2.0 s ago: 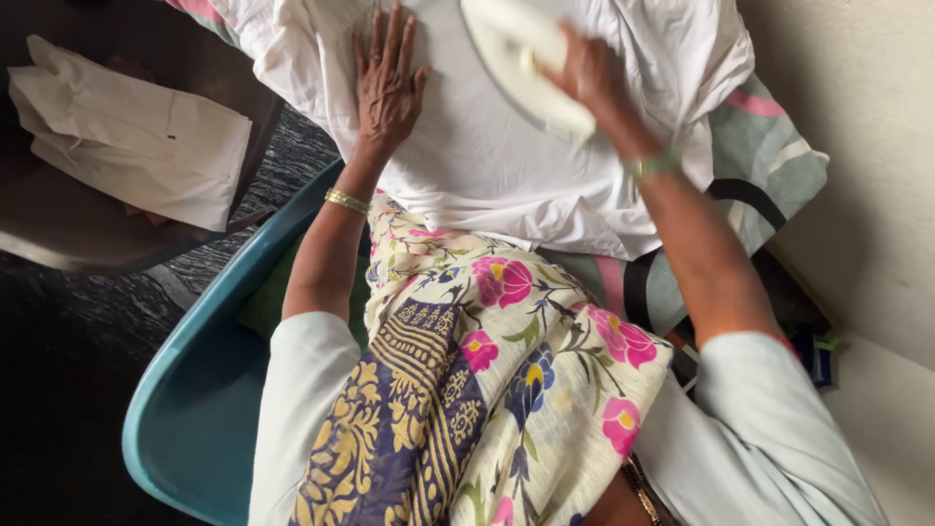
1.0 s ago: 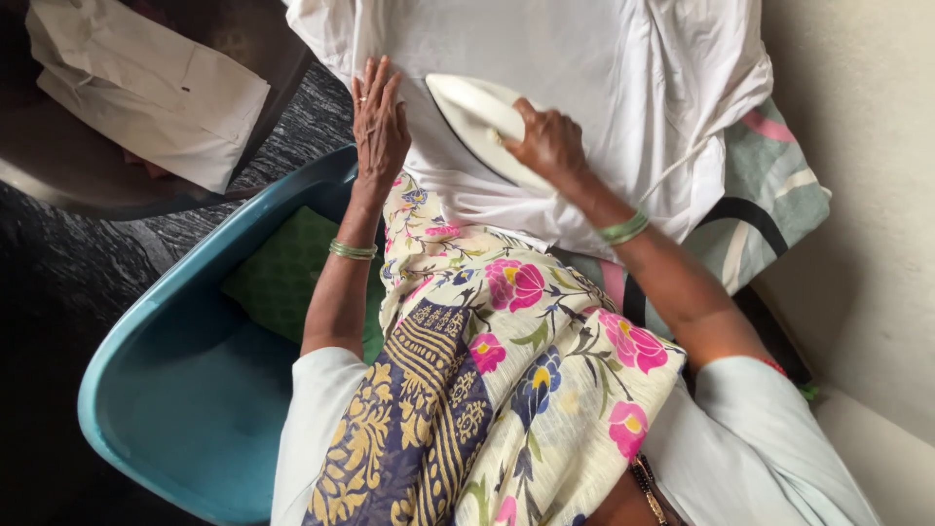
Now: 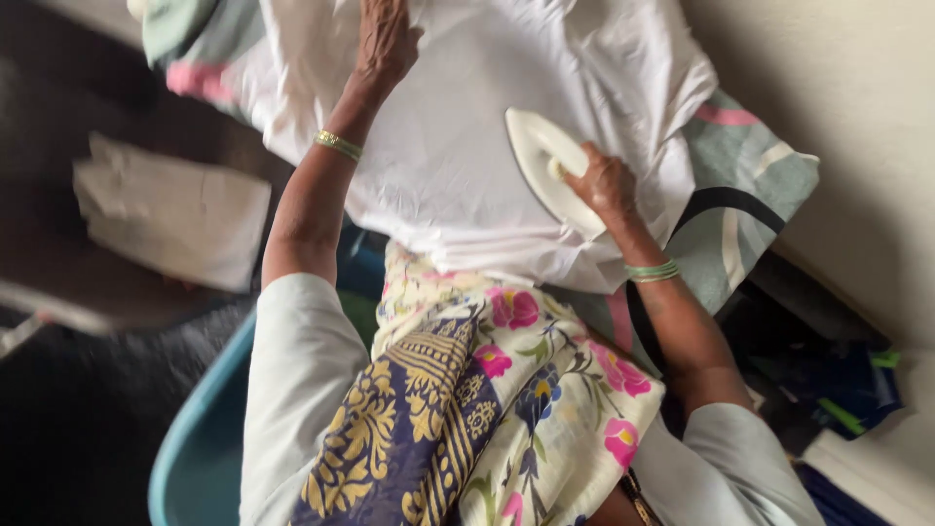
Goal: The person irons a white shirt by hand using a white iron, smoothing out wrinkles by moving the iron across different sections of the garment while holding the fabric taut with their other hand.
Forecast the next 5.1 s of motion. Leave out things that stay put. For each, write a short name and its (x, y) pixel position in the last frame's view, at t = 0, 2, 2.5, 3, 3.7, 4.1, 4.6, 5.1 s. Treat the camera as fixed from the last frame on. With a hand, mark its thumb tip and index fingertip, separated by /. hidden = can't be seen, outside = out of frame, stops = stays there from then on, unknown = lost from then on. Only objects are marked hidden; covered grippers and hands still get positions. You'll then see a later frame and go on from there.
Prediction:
white clothes iron: (557, 169) (577, 179) (543, 158) (539, 153) (536, 125) (502, 105) (456, 95) (394, 130)
white shirt: (482, 131) hidden hidden (458, 117) (448, 123) (463, 120) (461, 120) (446, 97)
right hand: (558, 173)/(581, 150) (589, 199)/(607, 184) (557, 176)/(574, 162) (555, 172)/(570, 157) (550, 143)/(569, 128) (519, 118)/(534, 99) (468, 100)/(478, 80) (396, 133)/(408, 108)

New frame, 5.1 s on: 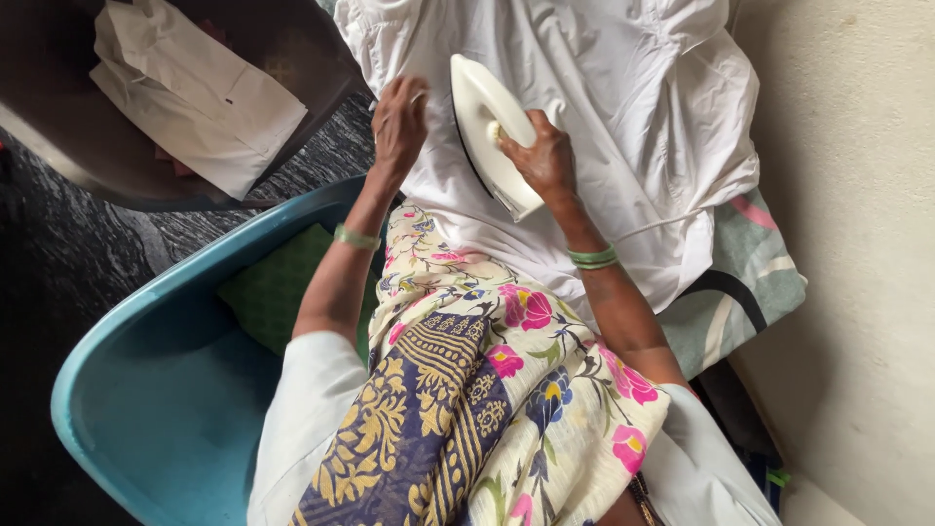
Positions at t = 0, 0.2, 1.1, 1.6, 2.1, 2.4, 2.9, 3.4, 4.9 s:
white clothes iron: (495, 134) (497, 140) (492, 78) (497, 130) (506, 142) (510, 159) (522, 71) (555, 113) (474, 60)
white shirt: (562, 131) (570, 129) (579, 142) (585, 135) (580, 137) (581, 136) (574, 145) (573, 148) (582, 125)
left hand: (420, 97)/(420, 92) (437, 51)/(436, 43) (397, 39)/(415, 0) (404, 39)/(421, 8) (409, 29)/(411, 10) (407, 38)/(413, 3) (474, 117)/(462, 70) (475, 124)/(458, 75) (402, 30)/outside
right hand: (497, 139)/(519, 120) (500, 145)/(522, 125) (495, 83)/(521, 64) (506, 145)/(531, 116) (516, 158)/(542, 126) (520, 171)/(543, 145) (524, 63)/(550, 41) (559, 114)/(585, 97) (480, 67)/(508, 36)

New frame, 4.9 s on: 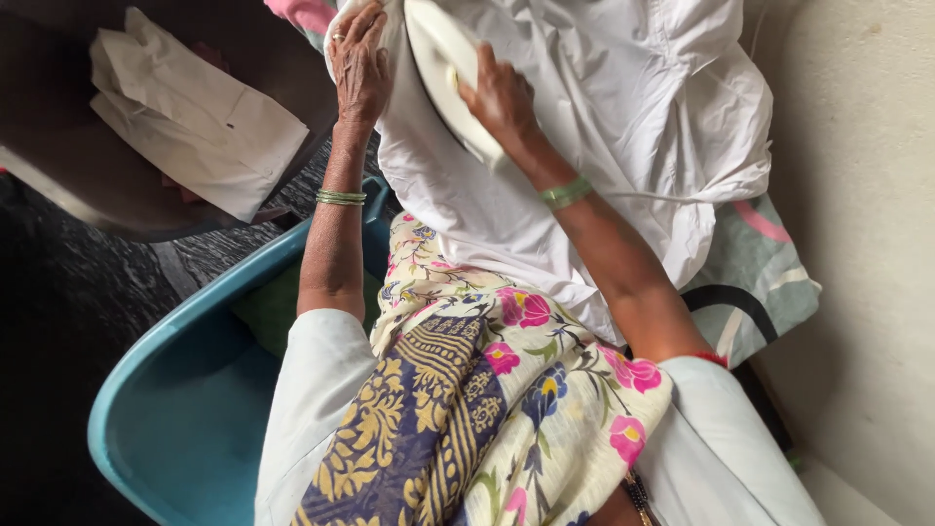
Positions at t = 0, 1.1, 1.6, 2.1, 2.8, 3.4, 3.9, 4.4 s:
white clothes iron: (453, 77) (494, 86) (472, 137) (488, 184) (525, 107) (526, 101) (522, 178) (537, 91)
right hand: (459, 84)/(485, 52) (495, 80)/(523, 50) (479, 148)/(503, 114) (498, 192)/(516, 166) (531, 119)/(561, 93) (528, 105)/(560, 81) (527, 187)/(555, 162) (539, 72)/(564, 57)

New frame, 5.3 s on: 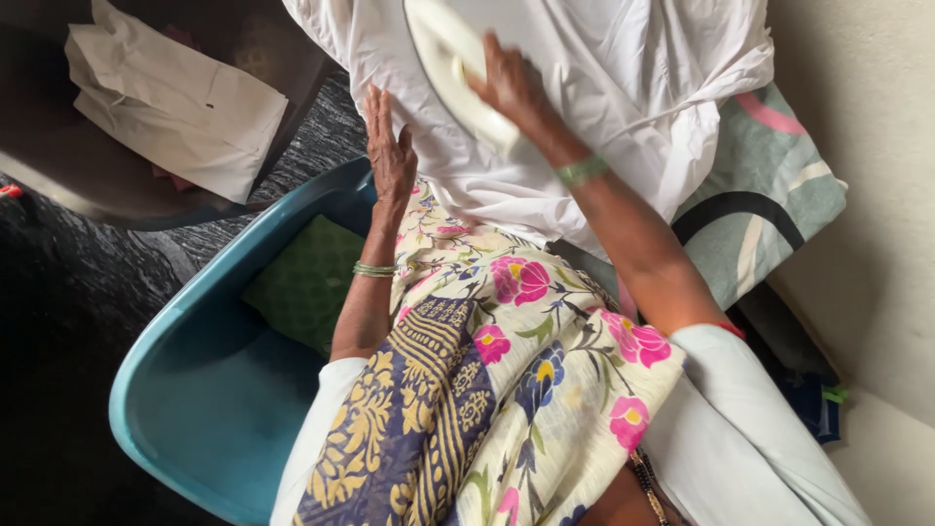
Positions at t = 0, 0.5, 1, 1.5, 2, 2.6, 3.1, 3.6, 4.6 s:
white clothes iron: (459, 70) (433, 40) (517, 128) (653, 131) (704, 153) (700, 178) (693, 183) stops
white shirt: (541, 102) (537, 90) (531, 95) (498, 95) (494, 98) (497, 103) (500, 107) (497, 113) (500, 77)
left hand: (406, 130)/(383, 92) (402, 132)/(375, 89) (411, 131)/(364, 97) (465, 167)/(470, 164) (480, 205)/(486, 199) (468, 212)/(477, 205) (482, 242)/(501, 214) (466, 237)/(482, 236) outside
right hand: (471, 80)/(493, 36) (425, 26)/outside (520, 127)/(544, 105) (661, 144)/(675, 144) (715, 167)/(726, 168) (710, 190)/(718, 193) (702, 191)/(712, 201) (695, 189)/(708, 200) (695, 192)/(704, 198)

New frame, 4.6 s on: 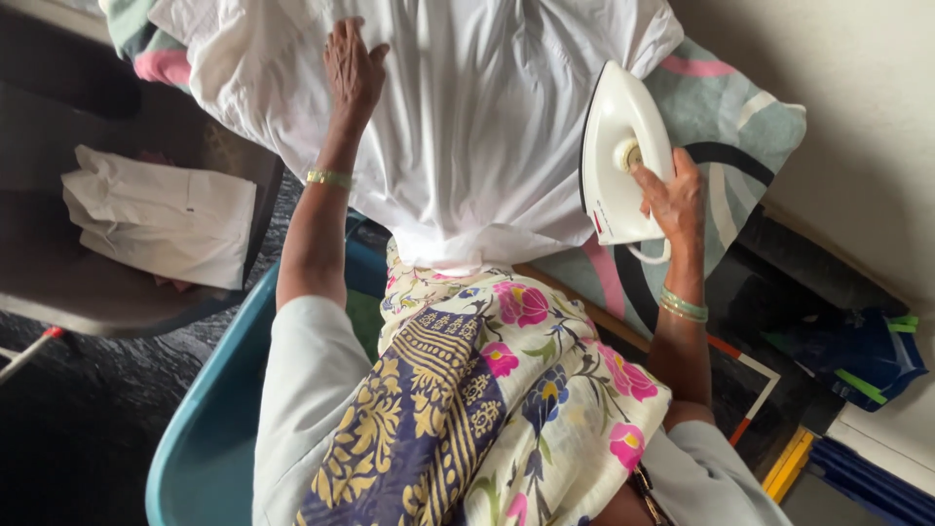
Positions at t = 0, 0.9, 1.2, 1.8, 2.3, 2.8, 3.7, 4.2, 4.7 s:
white clothes iron: (624, 155) (621, 159) (644, 171) (682, 182) (829, 199) outside (672, 172) (684, 171) (625, 174)
white shirt: (438, 117) (444, 100) (446, 94) (447, 94) (438, 92) (429, 100) (448, 131) (444, 129) (460, 135)
left hand: (384, 49)/(359, 22) (445, 7)/(432, 1) (391, 18)/(386, 27) (505, 184)/(522, 152) (632, 247)/(655, 197) (631, 247)/(662, 235) (405, 82)/(419, 64) (534, 269)/(544, 231) (579, 307)/(588, 277)
right hand: (631, 167)/(648, 170) (629, 173)/(639, 174) (650, 184)/(661, 192) (694, 198)/(703, 201) (855, 207)/(862, 202) (919, 199)/outside (683, 188)/(704, 179) (694, 193)/(708, 184) (640, 185)/(656, 167)

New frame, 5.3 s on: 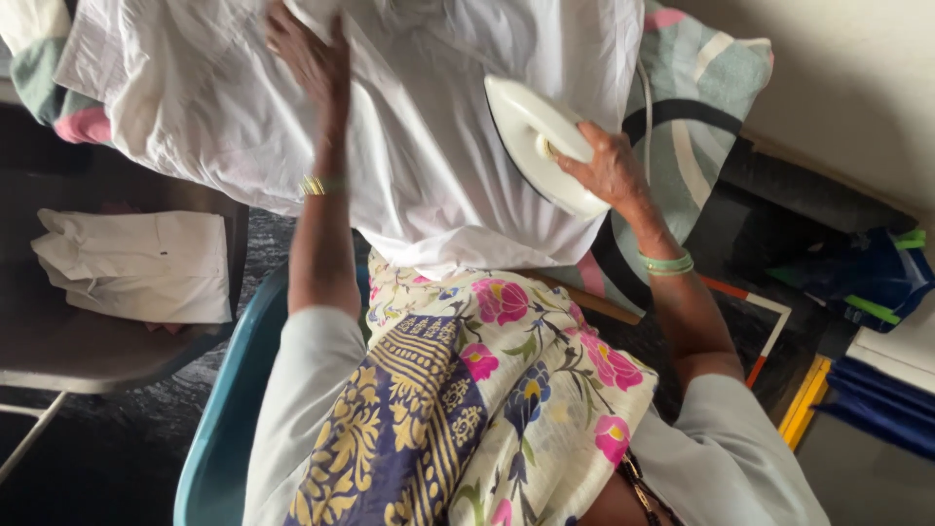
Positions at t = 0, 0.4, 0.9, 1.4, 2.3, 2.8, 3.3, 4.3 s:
white clothes iron: (544, 145) (530, 157) (530, 167) (594, 142) (513, 158) (511, 148) (505, 146) (497, 120)
white shirt: (387, 117) (393, 113) (401, 108) (400, 111) hidden hidden (414, 111) (402, 109)
right hand: (556, 158)/(577, 142) (541, 175)/(558, 156) (541, 181)/(561, 161) (601, 161)/(622, 150) (524, 172)/(541, 148) (523, 167)/(540, 145) (523, 163)/(538, 138) (514, 136)/(522, 104)

